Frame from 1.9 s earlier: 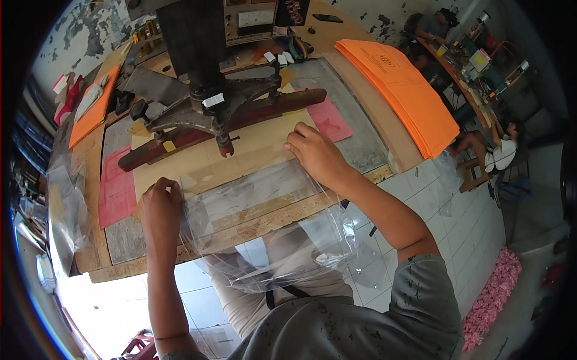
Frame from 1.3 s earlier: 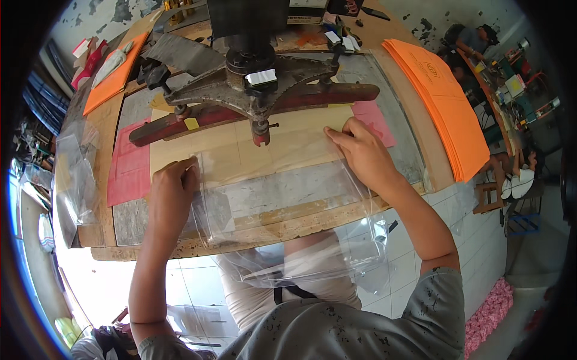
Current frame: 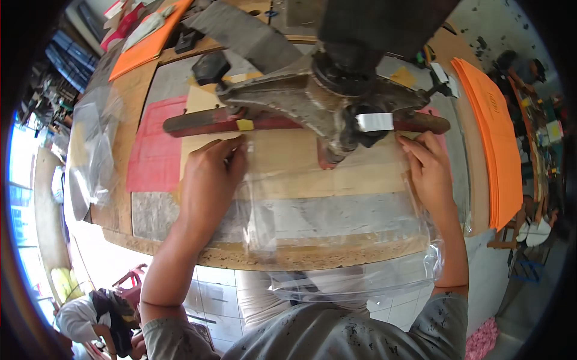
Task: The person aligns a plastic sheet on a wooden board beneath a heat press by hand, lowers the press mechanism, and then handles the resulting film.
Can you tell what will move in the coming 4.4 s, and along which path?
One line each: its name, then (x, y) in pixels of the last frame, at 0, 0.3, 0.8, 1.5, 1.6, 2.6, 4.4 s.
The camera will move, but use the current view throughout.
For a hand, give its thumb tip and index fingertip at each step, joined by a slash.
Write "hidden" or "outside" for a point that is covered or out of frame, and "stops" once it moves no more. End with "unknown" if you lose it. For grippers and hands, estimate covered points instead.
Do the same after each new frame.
left hand: (238, 151)/(239, 141) (235, 153)/(236, 144) (238, 153)/(236, 145) (236, 154)/(237, 144) (235, 154)/(237, 145) (235, 151)/(233, 141) (220, 243)/(207, 226)
right hand: (408, 152)/(398, 137) (406, 149)/(397, 135) (406, 149)/(398, 134) (406, 148)/(400, 133) (405, 148)/(399, 133) (402, 149)/(395, 134) (433, 232)/(436, 209)

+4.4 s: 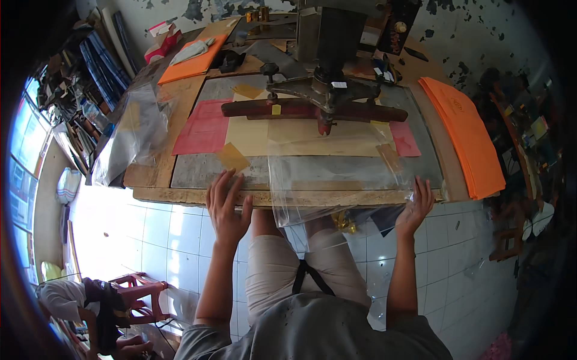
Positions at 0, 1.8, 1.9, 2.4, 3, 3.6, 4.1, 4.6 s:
left hand: (249, 195)/(243, 177) (249, 208)/(237, 196) (249, 208)/(237, 196) (249, 209)/(237, 196) (250, 208)/(236, 196) (249, 208)/(236, 196) (249, 205)/(236, 193) (250, 206)/(238, 187)

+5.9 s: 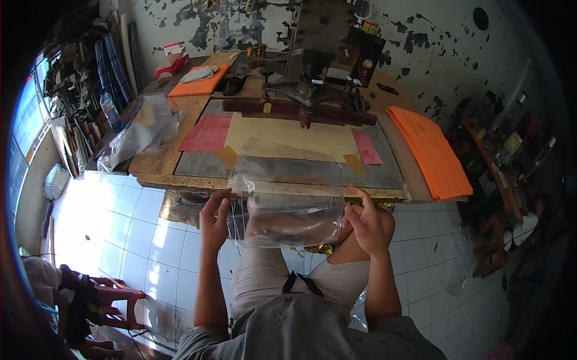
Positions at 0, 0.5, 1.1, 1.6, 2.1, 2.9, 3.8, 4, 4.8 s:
clear plastic sheet: (288, 200) (281, 207) (292, 215) (305, 213) (324, 206) (332, 204) (299, 191) (302, 193) (311, 200)
left hand: (225, 199)/(232, 195) (238, 170)/(226, 152) (223, 153)/(208, 136) (228, 156)/(232, 151) (257, 139)/(260, 139) (263, 145)/(263, 137) (247, 147)/(250, 145) (252, 142)/(253, 139) (258, 145)/(262, 139)
right hand: (343, 212)/(348, 191) (327, 178)/(333, 171) (370, 169)/(363, 165) (388, 162)/(380, 161) (402, 160)/(390, 161) (416, 164)/(408, 162) (342, 148)/(341, 147) (339, 147)/(335, 144) (350, 149)/(344, 143)

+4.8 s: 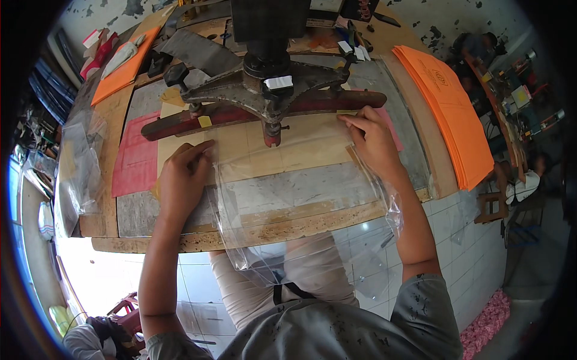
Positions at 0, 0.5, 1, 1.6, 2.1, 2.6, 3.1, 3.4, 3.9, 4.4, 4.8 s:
clear plastic sheet: (302, 200) (301, 201) (301, 202) (305, 198) (304, 195) (304, 194) (305, 194) (306, 194) (302, 190) (298, 179) (298, 179)
left hand: (205, 157)/(209, 142) (203, 160)/(207, 146) (203, 159)/(209, 148) (206, 160)/(211, 147) (205, 159)/(210, 147) (207, 157)/(212, 145) (207, 157)/(212, 145) (208, 155)/(212, 144) (205, 170)/(206, 157) (202, 248)/(176, 235) (208, 233)/(179, 236)
right hand: (352, 128)/(342, 118) (352, 128)/(342, 119) (352, 129)/(342, 119) (356, 129)/(344, 118) (354, 125)/(344, 114) (355, 124)/(345, 114) (354, 125)/(345, 113) (354, 125)/(346, 115) (366, 141)/(362, 131) (391, 209)/(395, 183) (390, 211)/(395, 187)

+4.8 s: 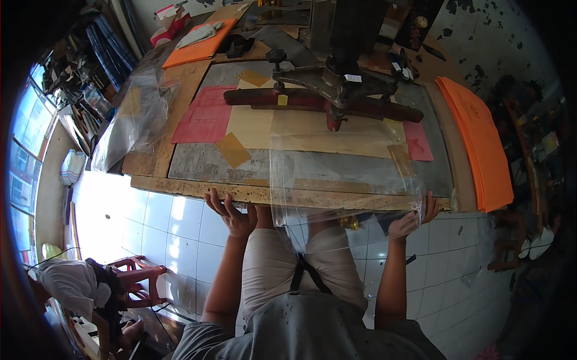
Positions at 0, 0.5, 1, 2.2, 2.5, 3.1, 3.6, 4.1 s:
left hand: (250, 200)/(225, 192) (249, 200)/(226, 193) (248, 199)/(225, 193) (249, 200)/(226, 193) (249, 199)/(226, 192) (225, 189)/(201, 182) (214, 188)/(198, 184) (206, 187)/(206, 184)

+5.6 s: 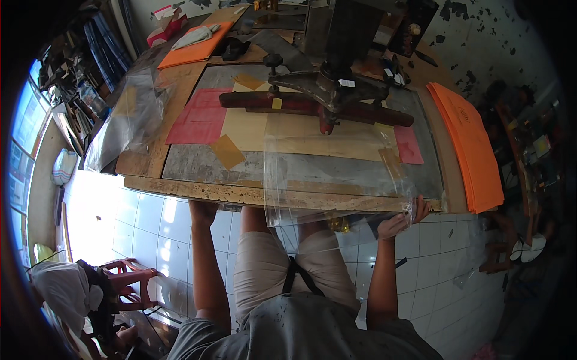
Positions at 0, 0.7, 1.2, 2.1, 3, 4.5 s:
clear plastic sheet: (334, 170) (334, 170) (334, 170) (324, 184) (327, 177) (393, 167)
left hand: (192, 186)/(206, 178) (190, 189)/(208, 182) (216, 207)/(228, 214) (265, 128)/(256, 124) (255, 137)/(247, 129) (316, 72)/(317, 60)

